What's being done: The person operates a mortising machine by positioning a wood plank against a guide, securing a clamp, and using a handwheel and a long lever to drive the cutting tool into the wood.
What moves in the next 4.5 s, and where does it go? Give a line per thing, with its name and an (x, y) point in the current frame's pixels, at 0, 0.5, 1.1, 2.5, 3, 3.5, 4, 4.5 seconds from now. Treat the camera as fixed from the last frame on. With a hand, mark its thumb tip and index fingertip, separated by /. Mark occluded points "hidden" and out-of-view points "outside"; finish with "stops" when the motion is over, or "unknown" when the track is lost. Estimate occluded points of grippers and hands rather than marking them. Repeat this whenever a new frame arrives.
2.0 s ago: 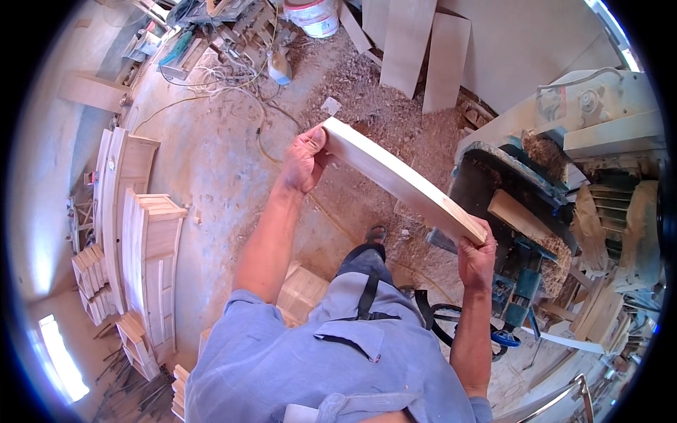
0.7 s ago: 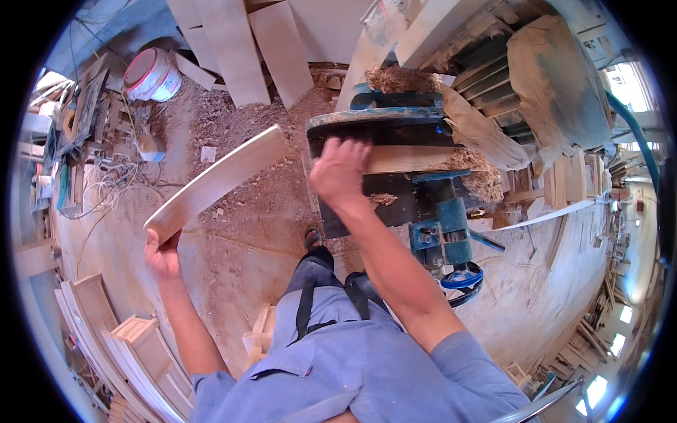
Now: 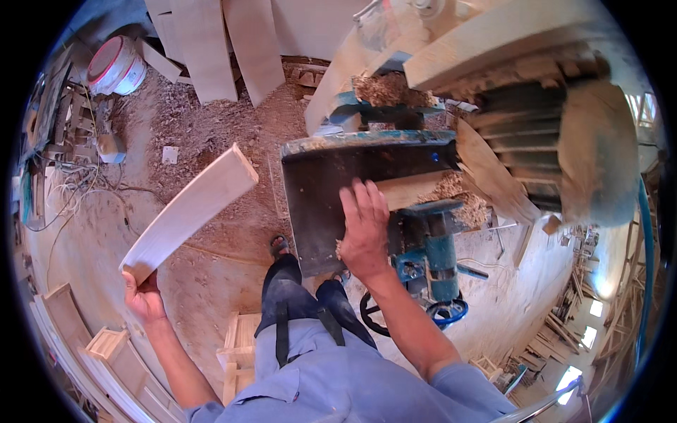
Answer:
curved light wood plank: (190, 209) (234, 238) (334, 172) (378, 153) (376, 149) (392, 138) stops
wooden spacer block: (415, 190) (396, 201) (394, 193) (412, 183) stops
short dark clamp handle: (473, 272) (473, 272) (473, 272) (472, 271) (453, 328) (432, 292) (415, 288) (424, 298)
large black handwheel: (397, 314) (397, 314) (397, 314) (397, 314) (397, 314) (412, 304) (403, 303) (414, 307)
left hand: (123, 276)/(129, 261) (137, 281)/(144, 265) (256, 197)/(251, 178) (343, 211)/(331, 169) (334, 209)/(321, 178) (347, 306)/(345, 300) (356, 292)/(355, 292) (382, 303)/(356, 291)
right hand: (352, 222)/(347, 190) (355, 246)/(350, 224) (354, 241)/(348, 218) (522, 277)/(514, 279) (491, 350)/(479, 341) (415, 335)/(404, 323) (398, 303)/(383, 290) (622, 294)/(625, 282)

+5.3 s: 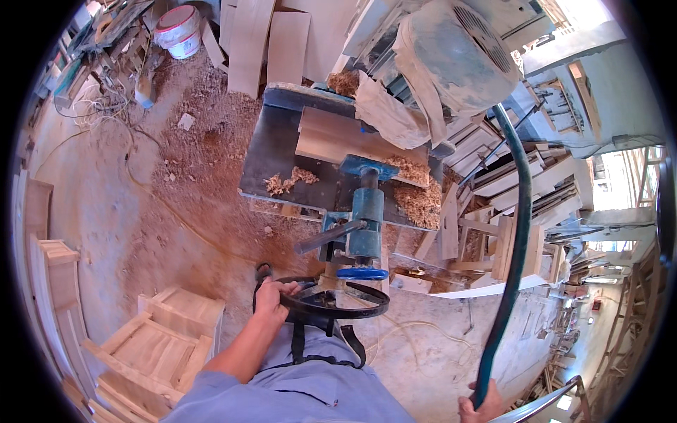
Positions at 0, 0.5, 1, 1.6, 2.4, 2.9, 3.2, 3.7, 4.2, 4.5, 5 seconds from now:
long curved teal lever: (520, 238) (490, 223) (483, 220) (473, 217) (470, 222) (467, 225) (461, 227) (452, 230) (460, 231) (519, 285) (539, 273)
left hand: (286, 289)/(272, 270) (286, 290)/(277, 270) (286, 292)/(279, 274) (286, 292)/(276, 277) (285, 291)/(279, 277) (285, 289)/(279, 274) (285, 289)/(277, 272) (284, 286)/(276, 274) (284, 275)/(278, 269) (292, 280)/(279, 274) (287, 280)/(285, 281)
right hand: (457, 396)/(466, 383) (427, 376)/(437, 365) (421, 373)/(432, 366) (420, 368)/(427, 360) (411, 364)/(418, 358) (407, 356)/(412, 351) (401, 351)/(407, 345) (392, 331)/(396, 326) (392, 328)/(398, 318) (451, 385)/(476, 360) (469, 387)/(485, 358)

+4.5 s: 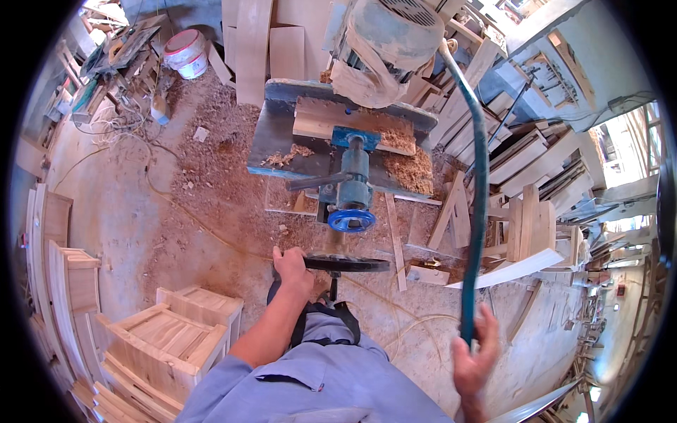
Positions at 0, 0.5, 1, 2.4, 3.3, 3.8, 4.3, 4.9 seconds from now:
large black handwheel: (338, 263) (345, 267) (341, 276) (343, 276) (343, 276) (344, 274) (343, 271) (344, 260)
long curved teal lever: (481, 180) (496, 174) (498, 176) (486, 180) (471, 188) (462, 179) (445, 171) (493, 181)
right hand: (458, 339)/(481, 308) (477, 339)/(491, 306) (462, 337)/(476, 316) (438, 331)/(449, 315) (422, 320)/(431, 307) (413, 306)/(422, 298) (401, 291)/(408, 282) (470, 332)/(477, 313)

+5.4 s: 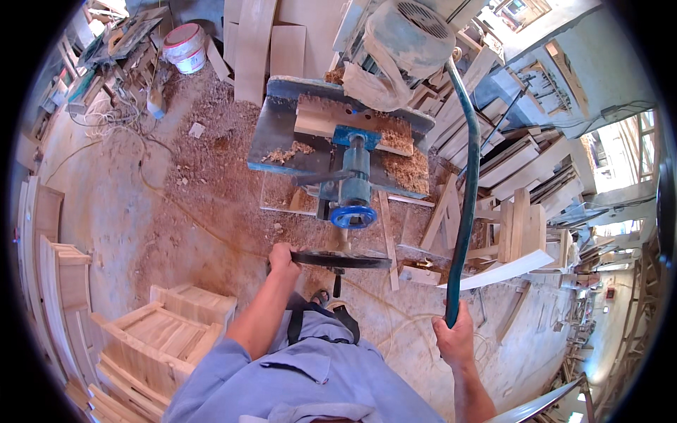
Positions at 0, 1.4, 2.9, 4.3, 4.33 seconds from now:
long curved teal lever: (471, 182) (475, 188) (463, 183) (457, 183) (457, 183)
left hand: (289, 244)/(286, 242) (299, 251)/(299, 253) (289, 253)/(291, 250) stops
right hand: (436, 320)/(445, 310) (435, 318)/(445, 307) (419, 314)/(427, 302) (410, 309)/(419, 300) (411, 309)/(419, 300)

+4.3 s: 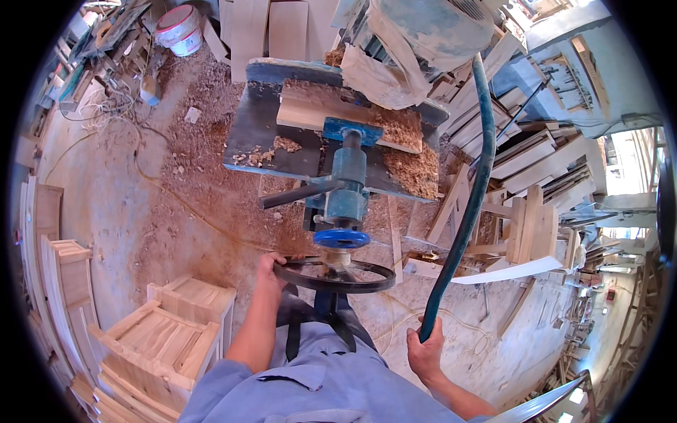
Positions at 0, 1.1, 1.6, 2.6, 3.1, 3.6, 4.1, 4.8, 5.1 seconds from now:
long curved teal lever: (476, 192) (467, 190) (476, 191) (463, 183) (474, 187) (463, 183) (452, 178) (466, 183) (457, 185)
left hand: (282, 260)/(284, 251) (294, 263)/(273, 252) (290, 267)/(292, 255) (287, 263)/(270, 251) (293, 267)/(296, 256) (281, 260)/(278, 253) (291, 263)/(269, 250) (289, 255)/(298, 250) (282, 260)/(277, 251)
right hand: (411, 331)/(421, 322) (400, 324)/(408, 317) (409, 324)/(417, 318) (393, 318)/(401, 312) (400, 318)/(408, 313) (395, 314)/(403, 307) (387, 310)/(395, 303) (398, 309)/(406, 303) (391, 308)/(398, 302)

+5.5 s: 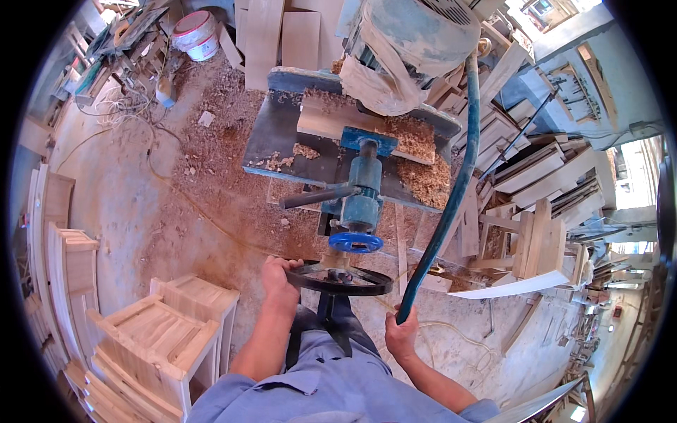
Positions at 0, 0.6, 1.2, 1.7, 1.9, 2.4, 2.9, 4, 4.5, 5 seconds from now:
long curved teal lever: (460, 188) (465, 187) (470, 187) (469, 193) (470, 195) (471, 194) (472, 193) (472, 192) (475, 190) (466, 190)
right hand: (390, 314)/(398, 309) (391, 314)/(398, 309) (393, 316)/(402, 310) (398, 316)/(406, 311) (402, 317)/(409, 310) (402, 317)/(409, 311) (401, 317)/(409, 312) (401, 317)/(409, 312) (404, 316)/(412, 311) (393, 317)/(402, 311)

